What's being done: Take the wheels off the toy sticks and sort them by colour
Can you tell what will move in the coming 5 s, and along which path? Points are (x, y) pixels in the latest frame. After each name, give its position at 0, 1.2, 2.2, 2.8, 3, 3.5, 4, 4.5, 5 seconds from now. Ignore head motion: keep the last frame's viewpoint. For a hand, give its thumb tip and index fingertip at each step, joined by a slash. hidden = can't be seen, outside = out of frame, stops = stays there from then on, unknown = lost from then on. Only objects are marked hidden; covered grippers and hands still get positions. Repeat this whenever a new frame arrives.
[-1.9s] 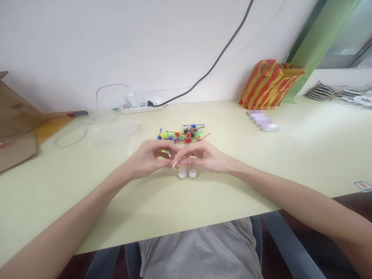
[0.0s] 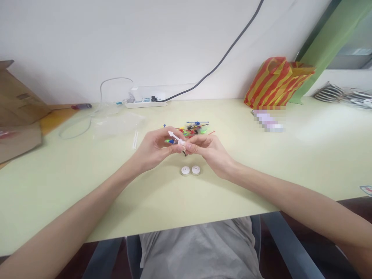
white toy stick: (177, 139) (194, 120) (193, 121) (193, 143) (191, 146) (191, 159) (189, 148) (193, 146) (192, 159)
white toy wheel: (181, 143) (172, 136) (174, 167) (177, 169) (176, 169) (174, 169) (174, 169) (174, 169) hidden
white toy wheel: (185, 170) (185, 170) (185, 170) (185, 170) (186, 167) (186, 168) (182, 153) (183, 152) (182, 163)
left hand: (187, 148)/(184, 142) (178, 139)/(174, 135) (174, 172)/(173, 171) (186, 174)/(190, 171) (183, 173)/(192, 172) (181, 174)/(184, 173) (183, 157)/(183, 157) (185, 157)/(188, 151) (182, 167)/(184, 164)
right hand: (182, 145)/(183, 150) (196, 127)/(198, 132) (195, 126)/(199, 132) (193, 160)/(196, 151) (193, 165)/(200, 158) (195, 176)/(202, 165) (190, 164)/(193, 157) (188, 155)/(185, 154) (197, 175)/(196, 170)

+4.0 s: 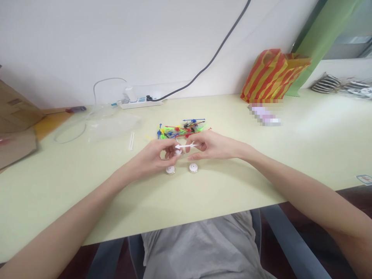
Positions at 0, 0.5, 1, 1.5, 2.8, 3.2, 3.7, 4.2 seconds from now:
white toy stick: (185, 146) (189, 145) (189, 158) (188, 150) (188, 150) (188, 145) (166, 137) (114, 131)
white toy wheel: (170, 169) (170, 169) hidden hidden (170, 164) (174, 158) stops
white toy wheel: (178, 152) (180, 151) (179, 162) (183, 157) stops
white toy wheel: (194, 167) (194, 167) (193, 167) (192, 156) stops
left hand: (180, 156)/(180, 156) (182, 156)/(185, 150) (179, 166)/(181, 163) (186, 160)/(181, 162) (171, 168)/(171, 167) (176, 163)/(175, 159) (171, 138)/(168, 146) (129, 131)/(123, 135)
right hand: (187, 163)/(190, 155) (184, 153)/(182, 153) (195, 173)/(193, 168) (195, 160)/(199, 158) (195, 159)/(195, 158) (193, 161)/(190, 152) (178, 148)/(182, 156) (191, 144)/(183, 148)

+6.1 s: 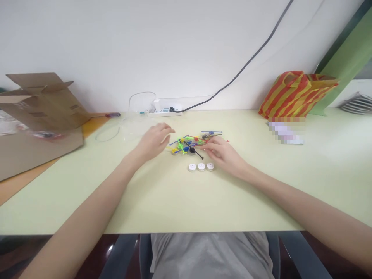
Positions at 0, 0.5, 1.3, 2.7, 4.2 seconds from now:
black stick with wheel: (192, 150) (192, 152) (193, 140) (181, 140) (182, 140)
left hand: (170, 136)/(175, 135) (181, 143)/(187, 147) (198, 146)/(198, 135) (184, 144)/(182, 141) (176, 137)/(181, 131)
right hand: (208, 150)/(198, 150) (203, 155)/(202, 158) (203, 145)/(205, 153) (206, 153)/(208, 156) (210, 152)/(209, 155)

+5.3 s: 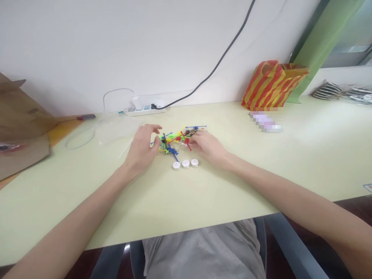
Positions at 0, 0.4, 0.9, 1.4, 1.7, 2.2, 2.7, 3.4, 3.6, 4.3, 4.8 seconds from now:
white toy stick: (184, 143) (189, 133) (186, 134) (172, 131) (176, 136) (178, 142) (182, 145) (192, 125) (192, 125) (194, 128) (189, 137)
white toy wheel: (182, 143) (187, 133) (184, 135) (175, 135) (179, 140) hidden hidden (161, 135) (161, 137) (166, 166) (170, 166)
left hand: (158, 137)/(163, 130) (162, 139)/(168, 133) (173, 143)/(174, 150) (179, 137)/(179, 146) (181, 145)/(180, 144) (185, 150)/(183, 149) (187, 153)/(181, 156) (163, 138)/(164, 135) (163, 140)/(166, 138) (170, 170)/(164, 168) (172, 170)/(163, 169)
right hand: (194, 143)/(193, 148) (201, 132)/(196, 137) (197, 133)/(191, 133) (188, 139)/(180, 143) (182, 142)/(179, 137) (179, 145)/(185, 146) (181, 152)/(188, 150) (193, 131)/(198, 133) (194, 131)/(198, 132) (196, 132)/(201, 132) (193, 140)/(195, 142)

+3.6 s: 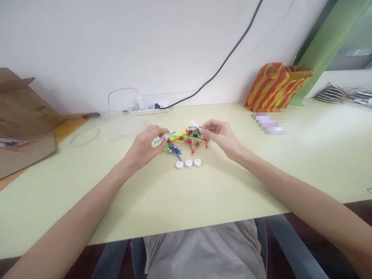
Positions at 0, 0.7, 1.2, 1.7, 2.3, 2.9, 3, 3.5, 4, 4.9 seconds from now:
white toy stick: (196, 125) (197, 128) (192, 137) (195, 153) (193, 156) (196, 159) (196, 160) (197, 159) (190, 142) (137, 129)
white toy wheel: (166, 136) (169, 164) (173, 165) (173, 164) (175, 165) (175, 169) (174, 169) (174, 168) (172, 171) (172, 171)
left hand: (167, 139)/(170, 137) (173, 169)/(167, 167) (175, 169)/(166, 167) (175, 169)/(168, 168) (183, 167)/(184, 168) (183, 173)/(185, 173) (183, 173)/(186, 172) (185, 175)/(184, 171) (188, 161)/(186, 159) (144, 127)/(143, 132)
right hand: (198, 131)/(202, 132) (199, 131)/(204, 132) (196, 140)/(198, 142) (195, 162)/(197, 162) (191, 166)/(198, 164) (195, 171)/(203, 167) (196, 171)/(204, 168) (195, 171)/(205, 166) (192, 140)/(194, 153) (199, 139)/(194, 136)

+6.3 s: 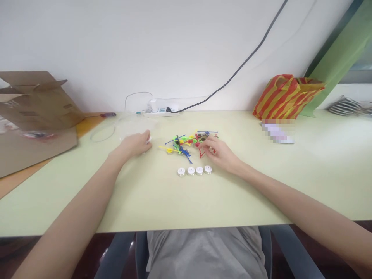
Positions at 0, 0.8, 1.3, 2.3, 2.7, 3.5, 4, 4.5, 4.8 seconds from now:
red toy stick: (203, 153) (206, 151) (213, 142) (200, 154) (204, 157) (200, 143) (159, 151) (146, 148) hidden
red toy wheel: (207, 148) (208, 147) (207, 141) (197, 150) (200, 148) (163, 128) (141, 120) (141, 118) (159, 124)
left hand: (149, 145)/(148, 141) (175, 141)/(174, 140) (188, 151)/(191, 140) (204, 161)/(199, 160) (202, 160)/(197, 164) (166, 130)/(165, 128) (149, 120)/(145, 123) (148, 118)/(145, 120) (165, 127)/(161, 123)
right hand: (207, 149)/(199, 151) (212, 146)/(209, 148) (208, 142)/(207, 145) (198, 159)/(197, 157) (200, 160)/(201, 159) (195, 143)/(198, 147) (155, 148)/(159, 152) (151, 141)/(151, 143) (162, 121)/(162, 127)

